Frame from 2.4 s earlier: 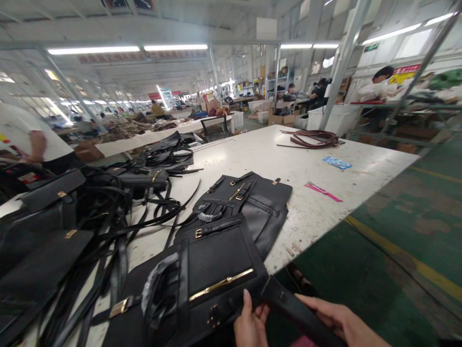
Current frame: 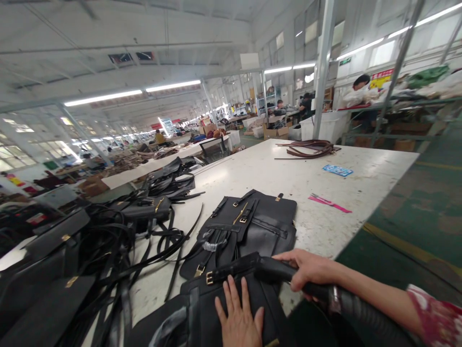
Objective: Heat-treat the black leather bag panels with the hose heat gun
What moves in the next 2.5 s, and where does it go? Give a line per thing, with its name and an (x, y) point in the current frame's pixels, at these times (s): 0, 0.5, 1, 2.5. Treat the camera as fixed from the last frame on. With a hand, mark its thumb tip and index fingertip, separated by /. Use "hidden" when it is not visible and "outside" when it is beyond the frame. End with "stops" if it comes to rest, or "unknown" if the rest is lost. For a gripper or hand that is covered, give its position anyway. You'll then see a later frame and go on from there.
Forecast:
black hose heat gun: (283, 272) (283, 257) (235, 303) outside
black leather bag panel with gold buckles: (209, 313) (210, 323) (214, 344) outside
left hand: (254, 306)/(244, 281) (259, 311)/(247, 283) (294, 338)/(272, 301) outside
right hand: (291, 287)/(264, 261) (287, 274)/(273, 242) (243, 326)/(216, 300) outside

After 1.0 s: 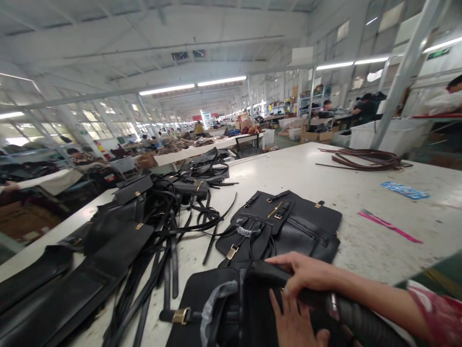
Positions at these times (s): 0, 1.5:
black hose heat gun: (283, 278) outside
black leather bag panel with gold buckles: (245, 308) (260, 346)
left hand: (331, 337)/(306, 296) outside
right hand: (292, 299)/(263, 270) outside/(273, 327)

